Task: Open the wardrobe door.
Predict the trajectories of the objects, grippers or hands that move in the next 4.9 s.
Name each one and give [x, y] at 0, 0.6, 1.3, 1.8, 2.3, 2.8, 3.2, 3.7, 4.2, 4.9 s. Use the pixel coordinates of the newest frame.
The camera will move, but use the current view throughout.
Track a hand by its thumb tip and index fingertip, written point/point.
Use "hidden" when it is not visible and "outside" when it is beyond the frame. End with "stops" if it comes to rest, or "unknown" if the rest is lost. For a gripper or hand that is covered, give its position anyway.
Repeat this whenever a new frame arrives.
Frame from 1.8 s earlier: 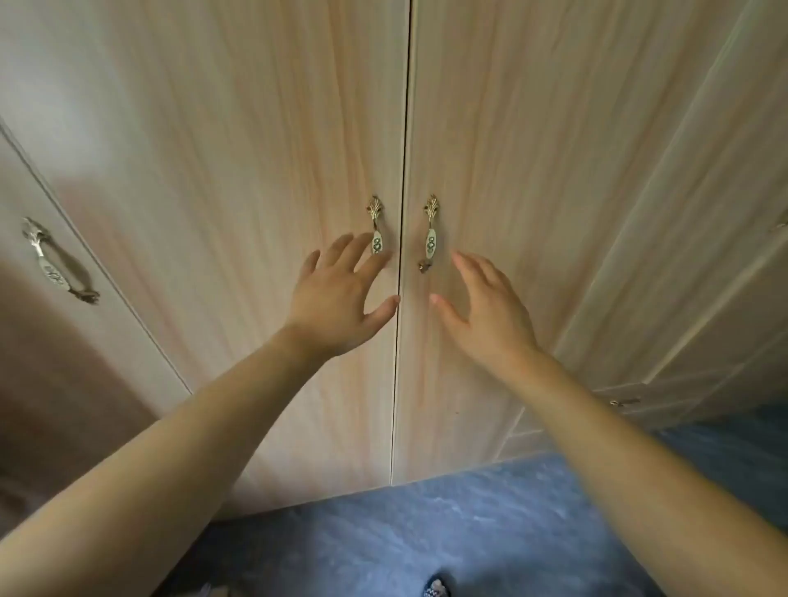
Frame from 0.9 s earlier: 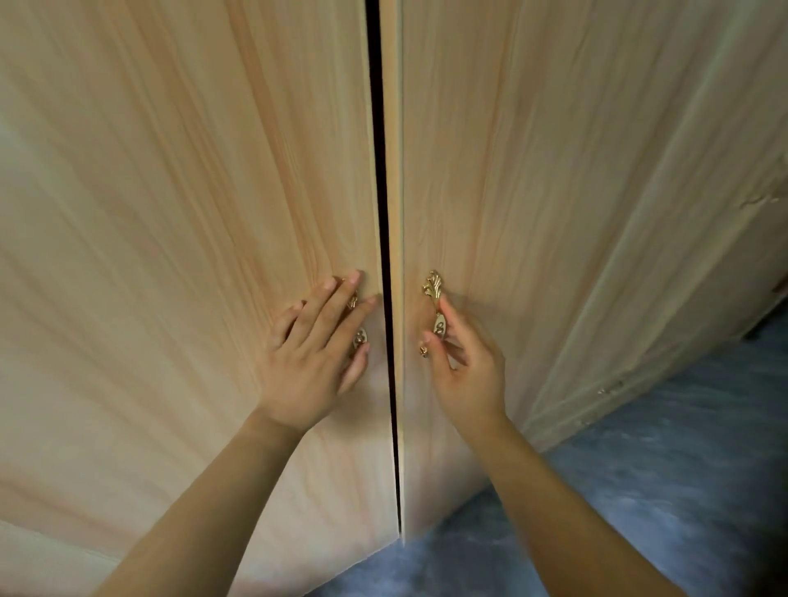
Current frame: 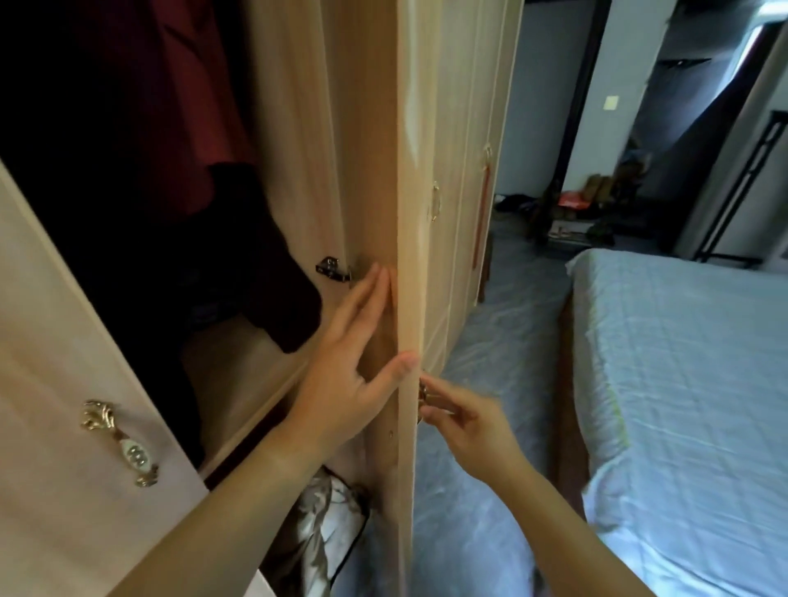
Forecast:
wooden wardrobe door (right-hinged): [388, 271] [497, 216] [501, 177] [492, 190] [484, 268] stops
wooden wardrobe door (left-hinged): [74, 431] [74, 431] [74, 431] [74, 431] [74, 431] [74, 431] outside outside outside hidden
left hand: [422, 349]/[387, 262] [580, 292]/[548, 228] [551, 262]/[545, 224] [549, 277]/[540, 239] [376, 445]/[341, 426] [151, 523]/[102, 513] [150, 441]/[113, 441] [167, 481]/[132, 478] outside unknown
right hand: [425, 412]/[416, 370] [544, 374]/[542, 347] [565, 303]/[576, 267] [564, 313]/[572, 280] [426, 431]/[413, 413] [226, 476]/[207, 428] [183, 414]/[143, 382] [169, 413]/[120, 378] [249, 596]/[175, 569] unknown

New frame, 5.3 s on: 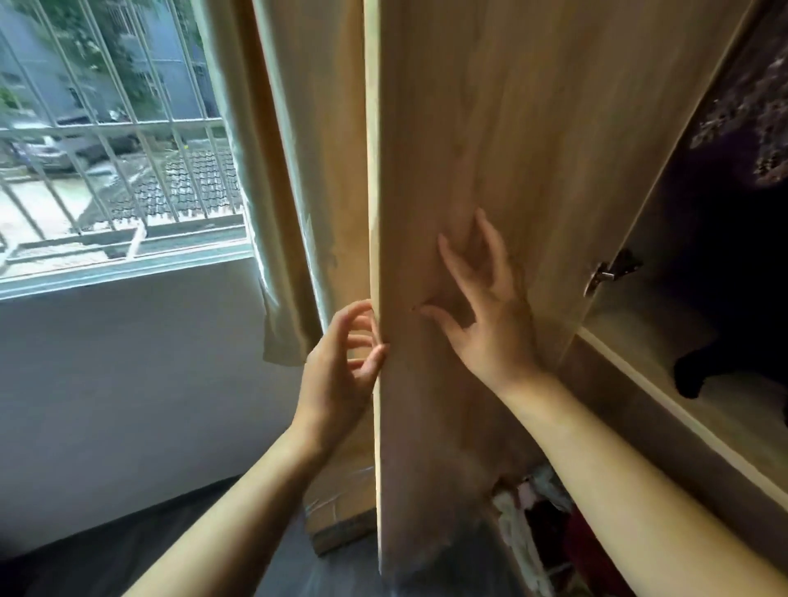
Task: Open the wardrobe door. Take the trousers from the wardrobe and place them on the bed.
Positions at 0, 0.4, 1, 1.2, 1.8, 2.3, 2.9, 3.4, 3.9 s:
wooden wardrobe door (left-hinged): [505, 234] [482, 226] [471, 293] [471, 293] [471, 293] [471, 293] hidden hidden hidden
left hand: [384, 347]/[377, 305] [365, 318]/[355, 268] [362, 405]/[373, 349] [400, 483]/[423, 429] outside/[776, 562] outside unknown
right hand: [425, 299]/[445, 232] [408, 274]/[416, 223] [425, 392]/[455, 343] [447, 517]/[490, 471] outside unknown

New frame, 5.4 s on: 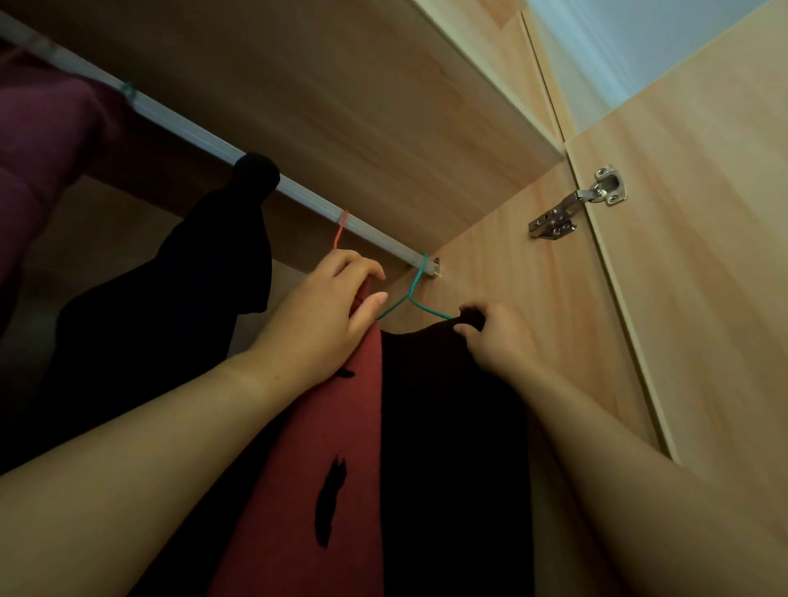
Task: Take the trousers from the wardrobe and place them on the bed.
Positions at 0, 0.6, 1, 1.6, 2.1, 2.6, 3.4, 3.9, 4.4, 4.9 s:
dark brown trousers on teal hanger: [456, 455] [455, 421] [474, 414] outside hidden hidden hidden hidden hidden hidden
red patterned top on orange hanger: [320, 468] [308, 456] [303, 447] [349, 582] outside outside stops
left hand: [385, 292]/[386, 273] [371, 299]/[375, 275] [375, 296]/[377, 279] [442, 384]/[420, 306] outside/[571, 572] unknown
right hand: [457, 321]/[461, 304] [478, 276]/[476, 261] [507, 265]/[504, 248] [742, 390]/[712, 350] unknown

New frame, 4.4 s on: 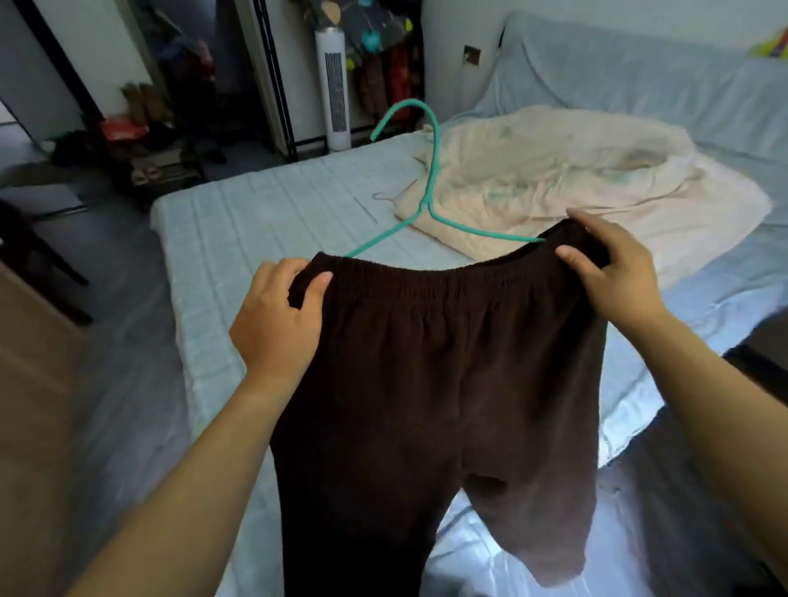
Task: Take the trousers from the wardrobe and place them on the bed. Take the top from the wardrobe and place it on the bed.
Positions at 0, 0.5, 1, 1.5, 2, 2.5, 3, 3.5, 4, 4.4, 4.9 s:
dark brown trousers on teal hanger: [437, 412] [413, 377] [400, 395] [406, 399] [406, 399] [406, 399] hidden hidden hidden hidden hidden
left hand: [322, 270]/[310, 267] [320, 275]/[311, 278] [322, 316]/[304, 316] [371, 332]/[349, 329] [346, 523]/[301, 524] unknown
right hand: [559, 249]/[568, 214] [448, 249]/[449, 236] [410, 289]/[410, 280] [403, 323]/[398, 309] [374, 482]/[347, 452] unknown

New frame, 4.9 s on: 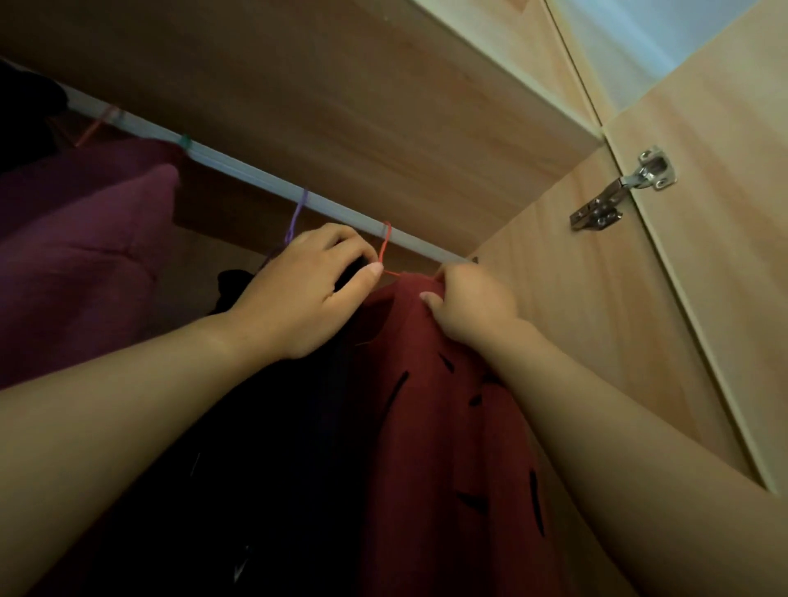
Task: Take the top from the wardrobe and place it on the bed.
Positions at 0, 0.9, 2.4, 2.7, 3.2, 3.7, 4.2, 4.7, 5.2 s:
red patterned top on orange hanger: [449, 443] [434, 408] outside hidden hidden hidden hidden hidden hidden
black shorts on purple hanger: [259, 455] [222, 426] outside outside hidden hidden hidden hidden hidden
left hand: [379, 261]/[382, 263] [339, 274]/[361, 272] [439, 421]/[424, 331] outside/[524, 476] unknown
right hand: [421, 288]/[439, 281] [431, 279]/[432, 273] [682, 424]/[670, 405] outside unknown

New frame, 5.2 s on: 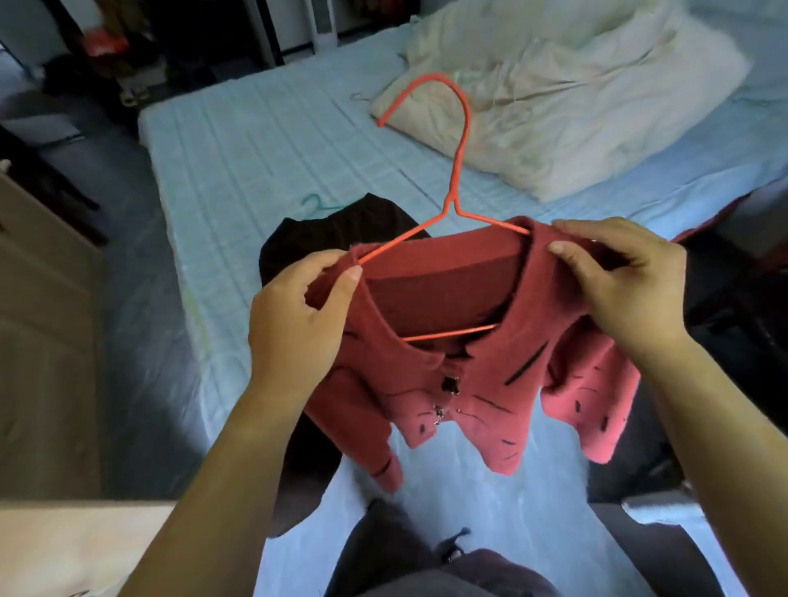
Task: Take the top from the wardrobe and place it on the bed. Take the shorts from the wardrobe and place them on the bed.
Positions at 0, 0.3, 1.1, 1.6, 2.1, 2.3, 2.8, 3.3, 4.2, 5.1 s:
red patterned top on orange hanger: [462, 357] [412, 273] [380, 268] [379, 291] [385, 294] [385, 294] [385, 294] [385, 294] hidden hidden
left hand: [353, 265]/[353, 254] [325, 164]/[323, 159] [295, 175]/[291, 185] [322, 209]/[311, 214] [336, 203]/[319, 208] [348, 235]/[323, 243] [304, 417]/[262, 431] outside unknown
right hand: [557, 237]/[560, 218] [472, 134]/[474, 118] [366, 159]/[361, 153] [358, 195]/[359, 193] [363, 187]/[361, 193] [370, 218]/[364, 218] [320, 377]/[305, 358] outside unknown

